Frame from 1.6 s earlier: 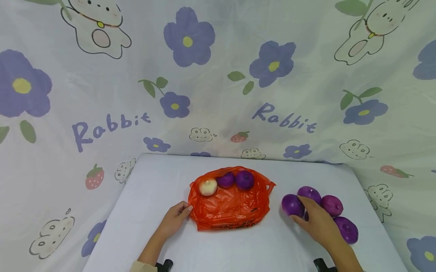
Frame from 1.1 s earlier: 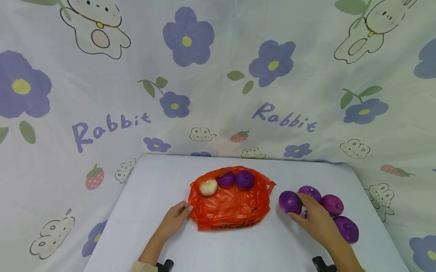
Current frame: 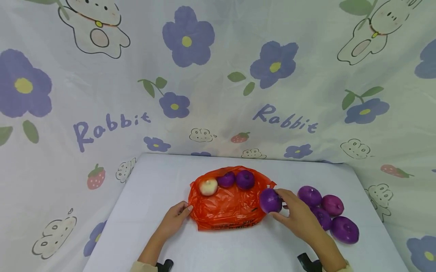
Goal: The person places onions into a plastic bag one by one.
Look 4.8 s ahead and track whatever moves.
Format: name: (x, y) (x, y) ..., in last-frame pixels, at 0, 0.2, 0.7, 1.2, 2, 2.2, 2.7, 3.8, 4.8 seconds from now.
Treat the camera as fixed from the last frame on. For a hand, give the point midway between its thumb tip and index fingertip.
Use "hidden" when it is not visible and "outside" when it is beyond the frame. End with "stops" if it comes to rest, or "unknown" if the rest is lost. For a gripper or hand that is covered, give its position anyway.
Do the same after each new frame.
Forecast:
purple onion: (270, 201) (263, 201) (251, 201) (241, 201) (221, 203) (218, 205) (214, 207) (210, 206) (210, 206)
right hand: (266, 204) (259, 203) (246, 203) (236, 203) (215, 205) (212, 207) (209, 209) (205, 209) (213, 207)

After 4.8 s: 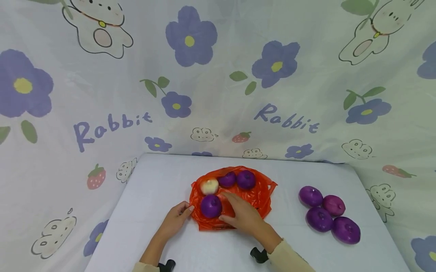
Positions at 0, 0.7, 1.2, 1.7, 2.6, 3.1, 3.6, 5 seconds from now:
dark purple onion: (320, 219) (320, 219) (320, 219) (320, 219) (319, 217) (319, 217) (319, 218) (302, 209)
right hand: (214, 207) (252, 206) (282, 202) (308, 208) (316, 217) (316, 219) (316, 220) (297, 212)

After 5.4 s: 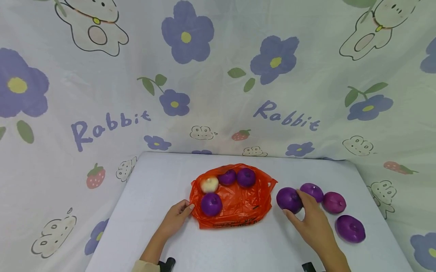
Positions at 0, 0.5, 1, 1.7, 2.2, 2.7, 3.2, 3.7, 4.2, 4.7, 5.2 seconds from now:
dark purple onion: (290, 200) (269, 196) (248, 194) (230, 193) stops
right hand: (285, 203) (263, 199) (242, 196) (224, 194) (222, 196) (220, 195) (223, 196) (234, 197) (261, 200) (298, 208) (342, 221)

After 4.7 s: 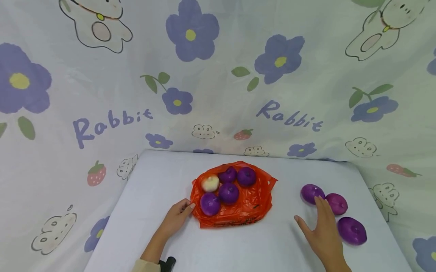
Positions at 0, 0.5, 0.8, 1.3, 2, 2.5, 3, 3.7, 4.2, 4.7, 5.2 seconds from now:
large purple onion: (352, 230) (352, 230) (352, 230) (352, 230) (350, 231) (350, 232) (348, 233) (346, 230) (335, 224) (324, 219) (310, 214)
right hand: (300, 209) (344, 223) (353, 231) (355, 234) (351, 235) (349, 236) (349, 237) (345, 234) (335, 227) (323, 222) (305, 216)

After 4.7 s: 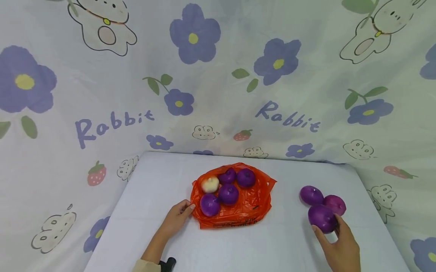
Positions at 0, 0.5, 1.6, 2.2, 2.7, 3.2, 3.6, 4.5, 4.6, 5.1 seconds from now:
large purple onion: (322, 218) (308, 213) (266, 193) (252, 191) (251, 195) stops
right hand: (321, 222) (304, 216) (261, 195) (247, 193) (247, 199) (246, 199) (246, 197) (287, 184) (296, 183) (329, 191)

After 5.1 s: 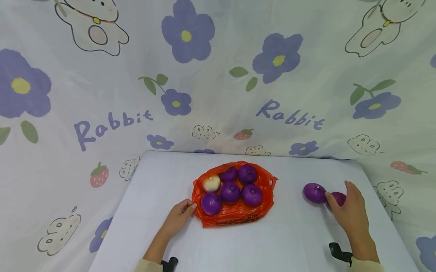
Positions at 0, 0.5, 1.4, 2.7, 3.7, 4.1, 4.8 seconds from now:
magenta onion: (338, 202) (337, 202) (336, 207) (320, 216) (251, 207) (238, 205) (234, 211)
right hand: (333, 188) (334, 198) (334, 204) (314, 215) (243, 209) (230, 208) (225, 213)

